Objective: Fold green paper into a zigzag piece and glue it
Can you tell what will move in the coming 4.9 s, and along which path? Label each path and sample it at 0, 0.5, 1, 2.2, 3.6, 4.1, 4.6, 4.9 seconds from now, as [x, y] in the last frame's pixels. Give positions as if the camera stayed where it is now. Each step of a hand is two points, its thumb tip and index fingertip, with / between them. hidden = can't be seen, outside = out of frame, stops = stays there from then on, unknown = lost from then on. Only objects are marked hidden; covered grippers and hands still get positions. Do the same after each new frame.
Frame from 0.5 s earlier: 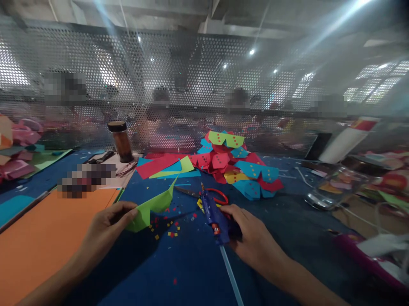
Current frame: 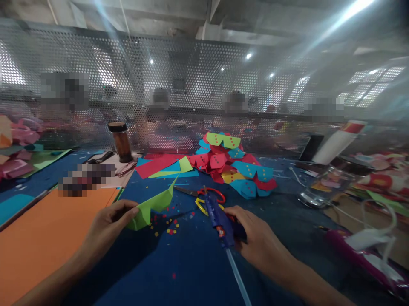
folded green paper glasses: [151, 207] [148, 200] [151, 205] [168, 232] [159, 224] [152, 216] stops
blue hot glue gun: [219, 219] [211, 216] [209, 213] [205, 213] [205, 209] [195, 234] [191, 239] [191, 239]
left hand: [141, 207]/[140, 211] [139, 202]/[136, 209] [140, 204]/[138, 211] [155, 231]/[157, 239] [153, 220]/[152, 228] [146, 211]/[146, 218] stops
right hand: [231, 231]/[221, 216] [210, 225]/[209, 225] [201, 219]/[203, 221] [192, 222]/[192, 219] [195, 216]/[196, 209] [195, 240]/[190, 231] [192, 245]/[192, 241] [193, 243]/[193, 241]

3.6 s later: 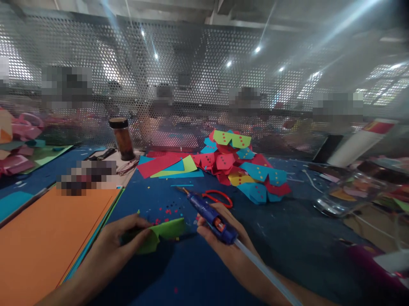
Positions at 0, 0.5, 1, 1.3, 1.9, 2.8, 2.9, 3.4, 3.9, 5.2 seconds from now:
folded green paper glasses: [160, 232] [152, 222] [154, 224] [154, 224] [155, 225] [154, 225] [154, 225] [151, 220] [137, 204] [142, 209]
blue hot glue gun: [212, 218] [199, 244] [195, 249] [194, 249] [194, 249] [194, 248] [194, 248] [200, 239] [200, 235] [188, 251]
left hand: [153, 227]/[152, 235] [146, 217]/[146, 224] [147, 218]/[148, 225] [148, 219]/[148, 226] [149, 220]/[149, 227] [149, 221]/[149, 228] [149, 221]/[149, 228] [146, 215]/[145, 222] [132, 202]/[131, 207] [138, 206]/[137, 211]
right hand: [201, 226]/[201, 218] [199, 250]/[193, 239] [195, 256]/[195, 252] [196, 253]/[197, 252] [198, 255]/[197, 253] [201, 255]/[201, 253] [201, 253]/[201, 252] [190, 253]/[203, 253] [197, 253]/[200, 230] [183, 268]/[197, 266]

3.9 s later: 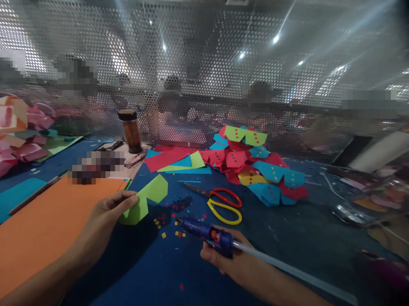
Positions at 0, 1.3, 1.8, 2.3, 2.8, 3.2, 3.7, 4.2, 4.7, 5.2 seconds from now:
folded green paper glasses: [144, 198] [150, 204] [154, 209] [160, 218] [160, 219] [160, 220] [160, 219] stops
blue hot glue gun: [207, 234] [195, 250] [210, 243] [207, 249] [204, 250] stops
left hand: [140, 196]/[139, 200] [146, 200]/[145, 205] [151, 205]/[148, 211] [154, 211]/[153, 221] [154, 213]/[154, 222] [155, 213]/[155, 223] [155, 213]/[154, 223] [155, 213]/[154, 222] stops
right hand: [204, 253]/[207, 229] [190, 267]/[205, 267] [199, 255]/[210, 261] [199, 256]/[208, 255] [205, 257]/[205, 251] [203, 254]/[204, 251] [204, 255]/[204, 251] [204, 255]/[204, 251] [205, 256]/[205, 251] [203, 253]/[208, 252]

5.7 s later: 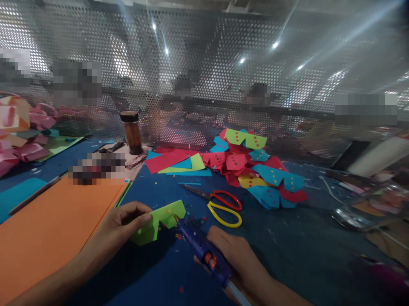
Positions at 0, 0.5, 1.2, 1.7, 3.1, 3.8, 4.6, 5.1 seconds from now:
folded green paper glasses: [158, 219] [158, 220] [159, 220] [158, 221] [151, 207] [152, 207] [157, 215] [157, 218]
blue hot glue gun: [202, 251] [202, 250] [201, 251] [201, 251] [204, 241] [203, 240] [208, 253] [206, 258]
left hand: [154, 213]/[153, 221] [154, 214]/[153, 222] [154, 213]/[153, 222] [155, 213]/[153, 222] [148, 204]/[145, 209] [147, 203]/[145, 208] [153, 209]/[151, 216] [153, 212]/[151, 218]
right hand: [204, 252]/[208, 255] [204, 250]/[210, 255] [204, 253]/[211, 257] [206, 253]/[211, 257] [202, 258]/[216, 263] [201, 254]/[211, 261] [204, 259]/[214, 258] [210, 258]/[213, 262]

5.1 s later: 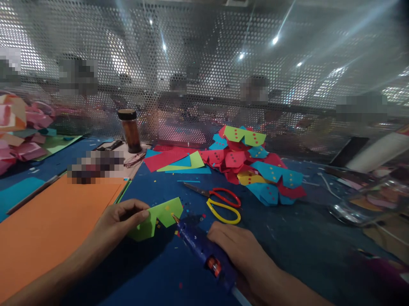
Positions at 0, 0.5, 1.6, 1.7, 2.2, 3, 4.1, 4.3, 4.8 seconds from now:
right hand: [208, 254]/[212, 258] [208, 261]/[211, 258] [219, 253]/[207, 250] [218, 252]/[206, 251] [221, 254]/[208, 253] [212, 253]/[205, 252] [206, 261]/[206, 255] [206, 259]/[207, 256] [204, 261]/[209, 259]

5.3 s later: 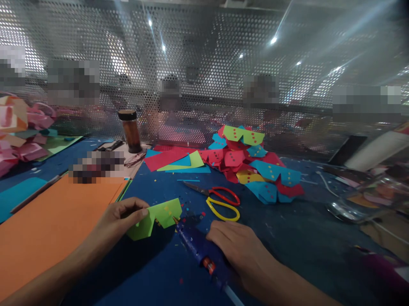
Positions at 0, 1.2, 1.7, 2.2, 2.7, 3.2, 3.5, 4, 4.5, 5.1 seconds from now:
folded green paper glasses: [154, 217] [154, 217] [155, 217] [154, 217] [151, 208] [141, 196] [143, 197] [144, 198] [149, 204] [154, 209]
blue hot glue gun: [203, 253] [203, 253] [203, 254] [204, 250] [213, 231] [208, 234] [206, 239] [204, 240] [211, 236] [207, 237]
left hand: [151, 208]/[148, 215] [152, 209]/[149, 215] [152, 209]/[149, 216] [152, 208]/[149, 214] [147, 202]/[144, 208] [140, 193]/[135, 196] [141, 193]/[137, 197] [142, 194]/[138, 198] [146, 199]/[143, 205] [150, 204]/[148, 210]
right hand: [203, 256]/[211, 254] [204, 256]/[213, 256] [204, 256]/[213, 257] [208, 252]/[213, 257] [206, 241]/[216, 247] [206, 249]/[213, 251] [205, 256]/[218, 259] [202, 255]/[216, 258] [206, 249]/[214, 252] [199, 247]/[215, 252]

